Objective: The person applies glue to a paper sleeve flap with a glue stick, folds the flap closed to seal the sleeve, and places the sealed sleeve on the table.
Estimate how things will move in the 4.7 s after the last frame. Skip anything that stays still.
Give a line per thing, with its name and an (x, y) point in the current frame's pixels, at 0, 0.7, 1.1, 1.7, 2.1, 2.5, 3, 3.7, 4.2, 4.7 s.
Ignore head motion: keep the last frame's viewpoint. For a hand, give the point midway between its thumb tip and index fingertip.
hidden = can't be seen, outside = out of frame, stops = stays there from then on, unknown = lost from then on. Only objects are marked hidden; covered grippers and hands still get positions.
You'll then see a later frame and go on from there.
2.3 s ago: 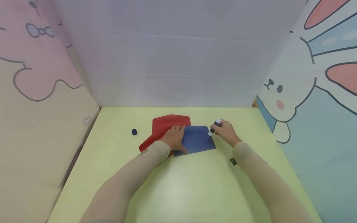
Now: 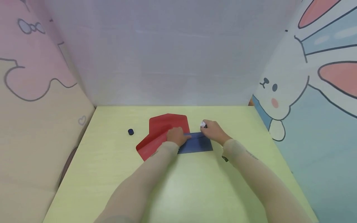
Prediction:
blue and white glue stick: (204, 127) (210, 130) (209, 136) (209, 139) stops
right hand: (202, 129) (207, 130) (205, 134) (205, 139) stops

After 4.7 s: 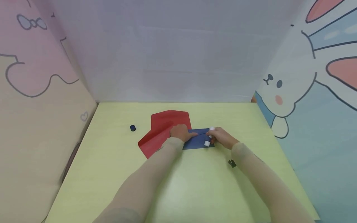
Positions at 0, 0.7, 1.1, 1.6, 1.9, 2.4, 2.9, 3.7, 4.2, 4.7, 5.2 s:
blue paper envelope: (192, 139) (192, 138) (194, 139) (192, 138) (192, 138) (194, 139) (192, 138) (190, 139) (191, 140) (194, 149) (185, 159)
blue and white glue stick: (210, 137) (209, 136) (209, 136) (209, 136) (209, 136) (209, 136) (208, 137) (206, 138) (206, 140) (211, 153) (203, 162)
left hand: (190, 137) (186, 134) (193, 135) (187, 134) (186, 135) (193, 135) (185, 135) (162, 113) (160, 125) (158, 128) (158, 124)
right hand: (206, 136) (207, 135) (207, 135) (207, 135) (206, 135) (207, 136) (206, 137) (204, 137) (204, 141) (207, 153) (200, 162)

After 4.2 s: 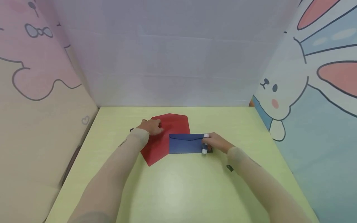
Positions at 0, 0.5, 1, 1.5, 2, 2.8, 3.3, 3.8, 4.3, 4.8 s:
blue paper envelope: (190, 144) (193, 152) (184, 162) (184, 166) stops
red paper envelope: (160, 145) (162, 143) (162, 141) (162, 141) (162, 133) (185, 145) (186, 147) (186, 148) stops
blue and white glue stick: (205, 144) (210, 156) (203, 165) (205, 153) (207, 150) (210, 146) (210, 142) (196, 131) (182, 136) (182, 137)
left hand: (160, 129) (158, 132) (158, 128) (146, 136) (146, 124) (171, 136) (172, 138) (178, 160) stops
right hand: (203, 144) (206, 156) (200, 165) (201, 153) (203, 149) (206, 144) (206, 139) (193, 132) (178, 140) (179, 142)

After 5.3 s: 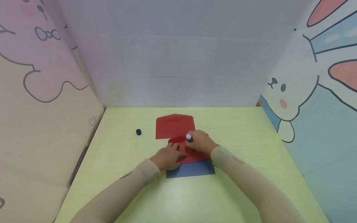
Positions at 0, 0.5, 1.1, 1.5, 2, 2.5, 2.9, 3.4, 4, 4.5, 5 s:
blue and white glue stick: (189, 138) (193, 137) (198, 135) (201, 133) (190, 137) (187, 138) (193, 138) (199, 137) (190, 136) (186, 140) (194, 139)
right hand: (186, 144) (190, 143) (196, 140) (197, 137) (186, 141) (185, 144) (190, 142) (196, 142) (187, 141) (184, 145) (190, 144)

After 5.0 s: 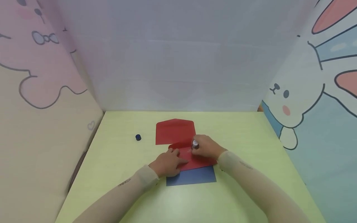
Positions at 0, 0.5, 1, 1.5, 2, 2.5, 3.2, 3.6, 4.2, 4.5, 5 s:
blue and white glue stick: (195, 145) (200, 143) (189, 142) (189, 144) (198, 144) (206, 140) (209, 151) (208, 154) stops
left hand: (182, 168) (183, 168) (182, 168) (183, 168) (183, 168) (183, 168) (189, 153) (191, 154) (195, 154) stops
right hand: (191, 150) (196, 148) (185, 148) (186, 151) (195, 150) (202, 142) (205, 152) (204, 155) stops

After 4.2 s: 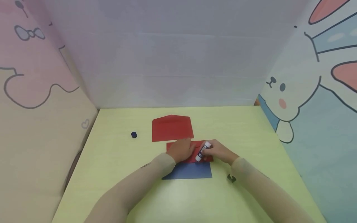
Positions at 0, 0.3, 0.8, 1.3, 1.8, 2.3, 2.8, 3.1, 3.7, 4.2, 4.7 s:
blue and white glue stick: (203, 152) (203, 151) (203, 153) (205, 151) (217, 149) stops
left hand: (192, 150) (190, 150) (190, 149) (184, 149) (191, 149) (184, 147) (188, 145) (189, 150) (182, 148) (190, 149) (184, 147)
right hand: (198, 152) (198, 152) (199, 153) (201, 151) (213, 149) stops

